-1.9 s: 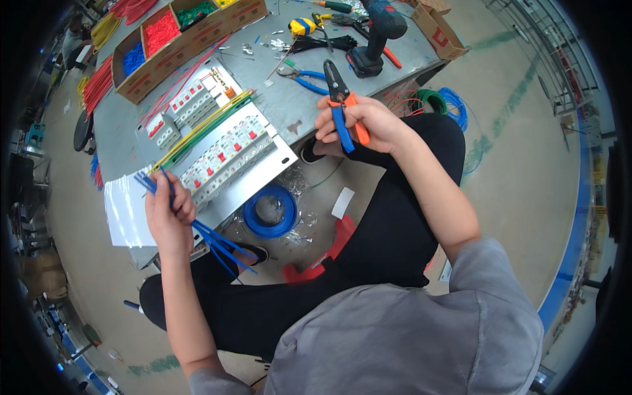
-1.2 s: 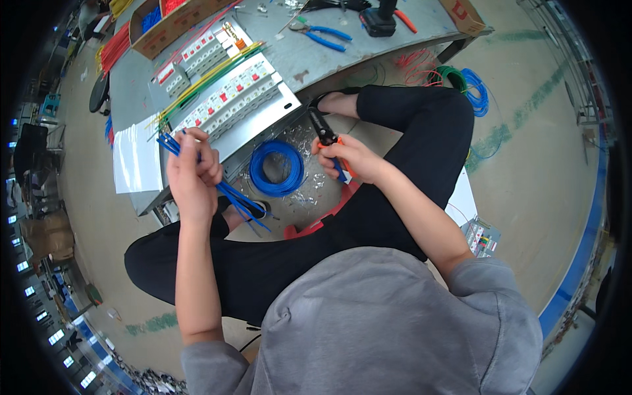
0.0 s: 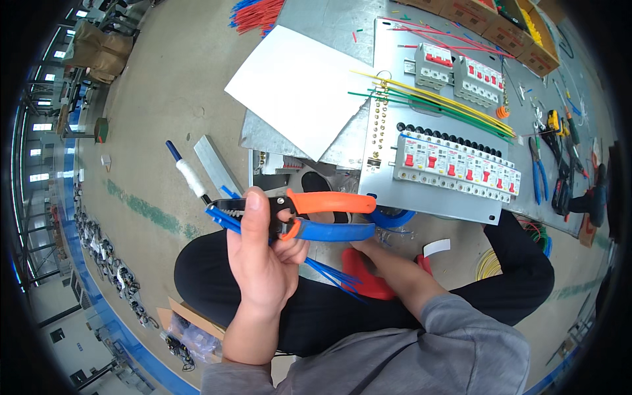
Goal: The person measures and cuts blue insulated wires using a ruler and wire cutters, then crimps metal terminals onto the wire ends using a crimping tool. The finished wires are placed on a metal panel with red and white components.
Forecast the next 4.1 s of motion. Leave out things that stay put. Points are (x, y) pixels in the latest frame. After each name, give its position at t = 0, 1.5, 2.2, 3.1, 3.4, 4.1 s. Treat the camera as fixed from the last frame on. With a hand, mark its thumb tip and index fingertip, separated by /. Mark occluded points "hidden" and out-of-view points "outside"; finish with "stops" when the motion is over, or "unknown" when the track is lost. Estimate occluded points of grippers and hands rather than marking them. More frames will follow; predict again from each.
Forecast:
orange and blue wire stripper: (288, 215) (507, 320) (493, 320) (435, 343) (431, 346) (431, 346)
bundle of cut blue wires: (281, 249) (411, 104) (431, 125) stops
left hand: (245, 199)/(282, 221) (509, 159)/(486, 123) (497, 307)/(502, 295) (446, 350)/(444, 343) (438, 357)/(438, 344) (439, 357)/(433, 347)
right hand: (349, 236)/(354, 235) (523, 310)/(510, 313) (508, 318)/(497, 318) (444, 347)/(445, 341) (470, 363)/(465, 350) (462, 375)/(456, 360)

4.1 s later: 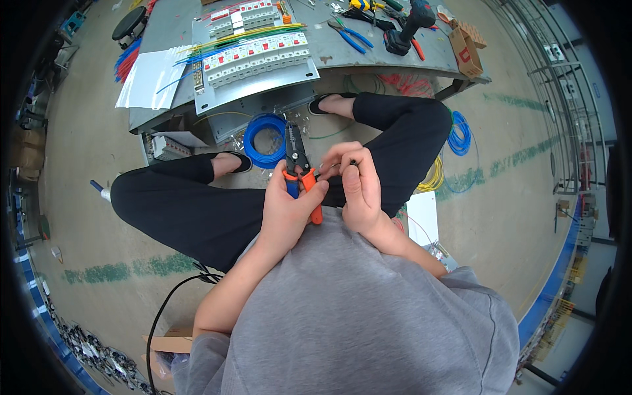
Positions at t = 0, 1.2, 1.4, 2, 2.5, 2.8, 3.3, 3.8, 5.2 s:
orange and blue wire stripper: (300, 173) (315, 168) (315, 168) (313, 174) (309, 168) (300, 170) (303, 176) (318, 173) (351, 154)
left hand: (325, 184)/(307, 175) (297, 184)/(305, 169) (298, 186)/(308, 169) (312, 182)/(315, 182) (306, 180)/(314, 173) (298, 182)/(309, 168) (311, 198)/(304, 161) (297, 178)/(318, 159) (301, 161)/(301, 167)
right hand: (349, 170)/(336, 167) (329, 185)/(322, 173) (330, 185)/(319, 174) (332, 181)/(329, 165) (332, 178)/(326, 158) (330, 178)/(323, 158) (320, 197)/(317, 156) (308, 227)/(317, 153) (350, 153)/(332, 168)

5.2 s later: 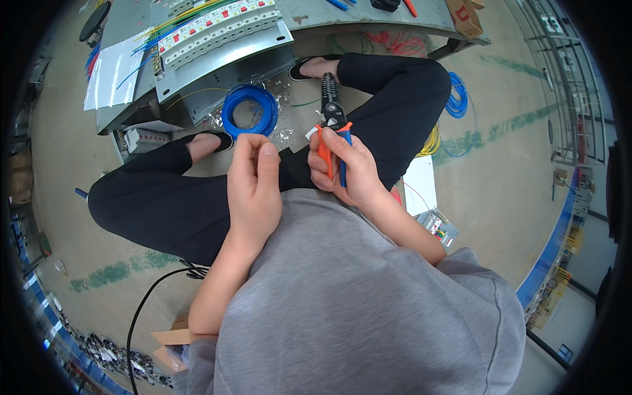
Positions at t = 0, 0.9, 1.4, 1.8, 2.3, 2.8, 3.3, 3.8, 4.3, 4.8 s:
orange and blue wire stripper: (334, 128) (314, 145) (312, 151) (300, 141) outside outside outside outside outside outside
cut blue wire: hidden hidden hidden hidden hidden hidden (200, 24) outside outside outside
left hand: (270, 144)/(272, 151) (296, 154)/(293, 128) (298, 158)/(287, 151) (285, 146)/(278, 139) (103, 52)/(108, 56) (158, 55)/(158, 54) (147, 48)/(146, 50) (188, 17)/(195, 24) (205, 15)/(221, 10) outside
right hand: (332, 128)/(312, 147) (320, 163)/(281, 161) (321, 169)/(284, 162) (305, 151)/(280, 157) outside/(310, 5) outside outside outside outside outside/(191, 5)

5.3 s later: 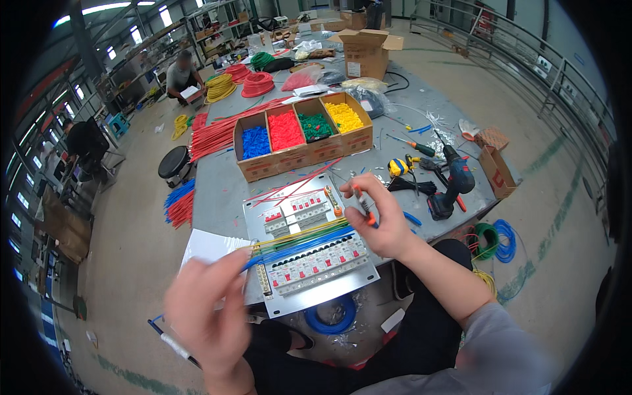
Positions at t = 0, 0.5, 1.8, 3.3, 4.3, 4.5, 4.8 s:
orange and blue wire stripper: (366, 210) (329, 248) (335, 248) (368, 186) (345, 241) (344, 244) (342, 245)
cut blue wire: (249, 264) (261, 282) (273, 280) (257, 245) hidden hidden hidden
left hand: (237, 269)/(233, 256) (304, 270)/(300, 259) (311, 270)/(304, 260) (317, 232)/(317, 230) (317, 257)/(322, 245) (315, 261)/(319, 249) (317, 262)/(318, 251)
right hand: (348, 217)/(346, 189) (340, 245)/(313, 221) (328, 242)/(313, 222) (361, 183)/(357, 186) (344, 247)/(331, 224) (341, 248)/(328, 226) (335, 245)/(324, 228)

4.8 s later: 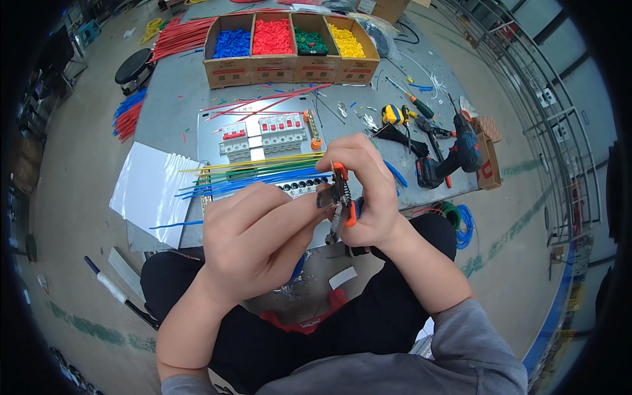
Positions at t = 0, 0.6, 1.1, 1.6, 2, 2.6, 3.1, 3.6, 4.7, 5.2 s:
orange and blue wire stripper: (343, 196) (343, 196) (348, 202) (403, 123) (401, 121) (412, 127) (410, 135) (398, 139) (348, 164) (281, 249)
cut blue wire: (245, 216) (236, 221) (222, 225) (184, 190) (206, 184) (218, 179) (208, 183) stops
cut blue wire: hidden hidden hidden hidden hidden hidden (275, 205) (275, 201) (300, 188) (243, 217)
left hand: (304, 216)/(315, 201) (305, 215)/(315, 203) (303, 216)/(312, 199) (257, 169)/(265, 163) (272, 174)/(279, 169) (274, 177)/(278, 168) (209, 211)/(218, 198) (220, 208)/(215, 210) (251, 242)/(261, 229) (220, 172)/(251, 176)
right hand: (329, 192)/(324, 163) (321, 195)/(323, 167) (315, 200)/(322, 171) (397, 110)/(387, 113) (401, 109)/(391, 110) (416, 120)/(397, 114) (418, 128)/(396, 124) (407, 137)/(384, 131) (334, 199)/(314, 173) (288, 273)/(257, 247)

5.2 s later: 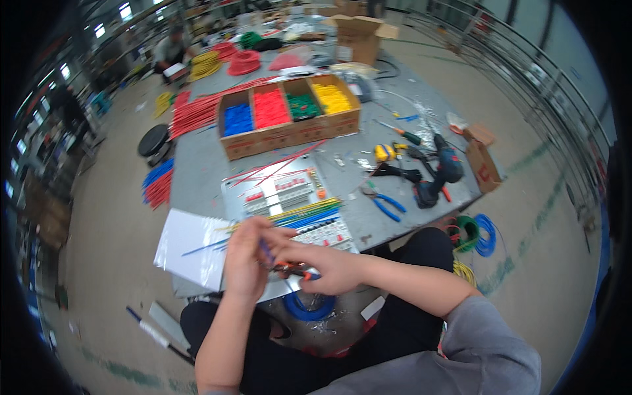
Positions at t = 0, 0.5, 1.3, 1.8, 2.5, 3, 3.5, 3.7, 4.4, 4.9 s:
orange and blue wire stripper: (296, 272) (319, 266) (366, 233) (324, 243) (324, 241) (326, 244) (331, 236) (334, 232) (336, 229) (334, 224)
cut blue wire: (267, 252) (248, 273) (264, 271) (269, 267) (270, 267) (274, 270) (280, 267) (282, 264) (283, 261) (279, 258)
left hand: (247, 222)/(268, 223) (276, 282)/(269, 267) (299, 274)/(297, 256) (303, 265)/(299, 245) (288, 263)/(294, 252) (295, 270)/(300, 246) (299, 263)/(300, 243) (298, 261)/(300, 243) (300, 255)/(297, 244) (293, 245)/(291, 234)
right hand: (303, 289)/(278, 272) (326, 262)/(308, 235) (332, 226)/(331, 199) (325, 244)/(302, 210) (322, 234)/(301, 207) (317, 237)/(301, 209) (316, 238)/(304, 207) (323, 226)/(307, 205) (322, 224)/(313, 207) (314, 226)/(319, 216)

